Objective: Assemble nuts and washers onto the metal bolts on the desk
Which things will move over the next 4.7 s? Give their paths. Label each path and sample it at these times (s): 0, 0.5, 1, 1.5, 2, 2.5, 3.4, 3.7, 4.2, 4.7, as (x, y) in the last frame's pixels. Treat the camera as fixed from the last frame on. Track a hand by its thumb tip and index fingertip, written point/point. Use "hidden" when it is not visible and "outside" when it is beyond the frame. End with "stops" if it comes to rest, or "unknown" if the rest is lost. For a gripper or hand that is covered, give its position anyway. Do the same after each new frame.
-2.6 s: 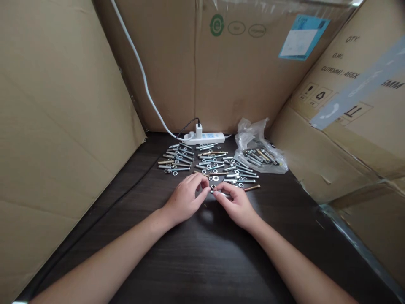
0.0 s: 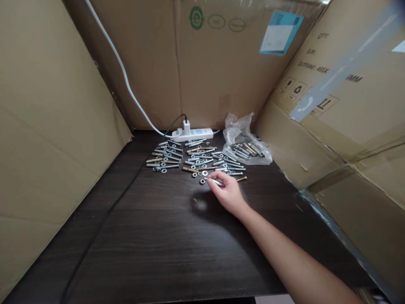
silver bolt: (216, 182) (223, 177) (229, 174) (222, 175) (218, 177) (213, 178) (215, 179) (217, 177) (216, 179) (215, 181)
right hand: (209, 181)/(208, 183) (214, 175)/(213, 177) (221, 169)/(219, 172) (215, 174)/(214, 175) (212, 176)/(212, 178) (210, 177)/(210, 183) (211, 179)/(210, 184) (213, 177)/(212, 182) (212, 180)/(212, 184) (212, 181)/(211, 185)

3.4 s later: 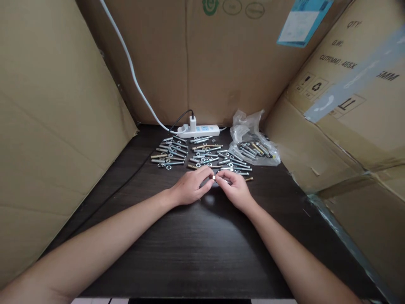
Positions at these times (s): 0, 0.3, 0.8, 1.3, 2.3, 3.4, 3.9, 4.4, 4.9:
right hand: (217, 179)/(216, 183) (219, 177)/(218, 181) (218, 180)/(217, 184) (218, 181)/(217, 184) (213, 187)/(213, 184) (214, 185)/(213, 184) stops

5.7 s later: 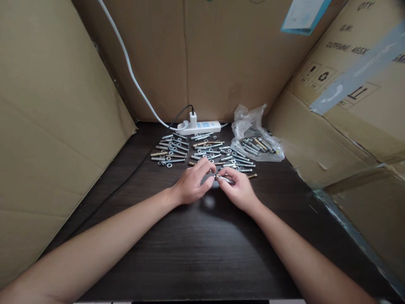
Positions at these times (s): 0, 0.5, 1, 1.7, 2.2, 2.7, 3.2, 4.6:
silver bolt: (223, 179) (224, 179) (223, 179) (223, 178) (223, 177) (224, 177) (221, 177) (257, 139)
right hand: (219, 181)/(219, 181) (219, 182)/(219, 182) (219, 181)/(218, 181) (218, 180)/(218, 181) (221, 179)/(220, 180) (223, 177)/(222, 180) (221, 174)/(223, 180) (257, 139)/(256, 139)

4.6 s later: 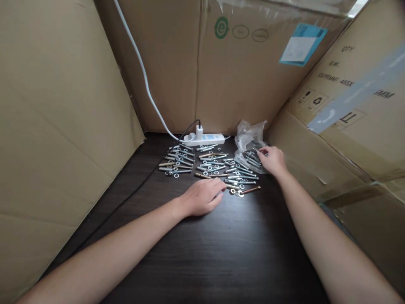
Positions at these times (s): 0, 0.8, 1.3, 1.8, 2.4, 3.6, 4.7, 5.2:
long brass-colored bolt: (251, 190) (249, 187) (244, 176) (241, 176) (238, 182) (228, 195) stops
brass-colored bolt sleeve: (232, 187) (229, 187) (227, 178) (227, 176) (229, 181) (222, 195) stops
left hand: (222, 195)/(224, 194) (225, 194)/(224, 189) (220, 181)/(220, 180) (220, 181)/(220, 178) (224, 186)/(225, 182) (231, 196)/(226, 198) stops
right hand: (260, 152)/(259, 152) (256, 188)/(253, 188) (251, 178)/(248, 176) (247, 180)/(245, 178) (240, 184)/(237, 182) (245, 193)/(240, 191) (246, 198)/(241, 193) (245, 199)/(243, 195)

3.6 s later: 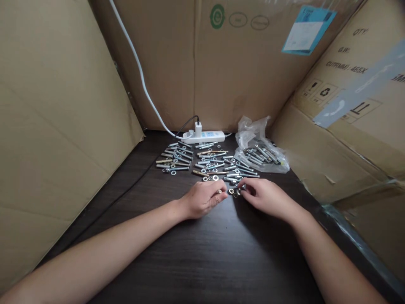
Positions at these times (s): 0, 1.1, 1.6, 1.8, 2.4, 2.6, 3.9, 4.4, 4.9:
right hand: (244, 192)/(238, 190) (245, 197)/(240, 192) (244, 199)/(242, 194) (244, 199)/(243, 194) (245, 200)/(246, 197) (245, 201)/(247, 198) (242, 192)/(240, 193) (240, 199)/(238, 197) (240, 201)/(238, 197)

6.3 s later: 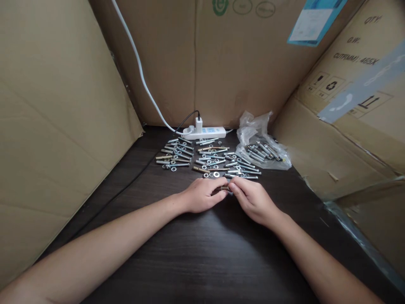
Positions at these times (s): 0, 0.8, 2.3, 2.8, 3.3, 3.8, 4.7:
brass-colored bolt sleeve: (218, 190) (216, 182) (216, 187) (216, 191) stops
left hand: (226, 193)/(224, 195) (224, 183)/(224, 190) (222, 191)/(228, 190) (224, 194)/(223, 197) stops
right hand: (231, 186)/(233, 195) (233, 192)/(230, 189) (232, 192)/(226, 185) (228, 189)/(236, 201) (229, 193)/(233, 198) (229, 190)/(232, 195) (227, 189)/(234, 201)

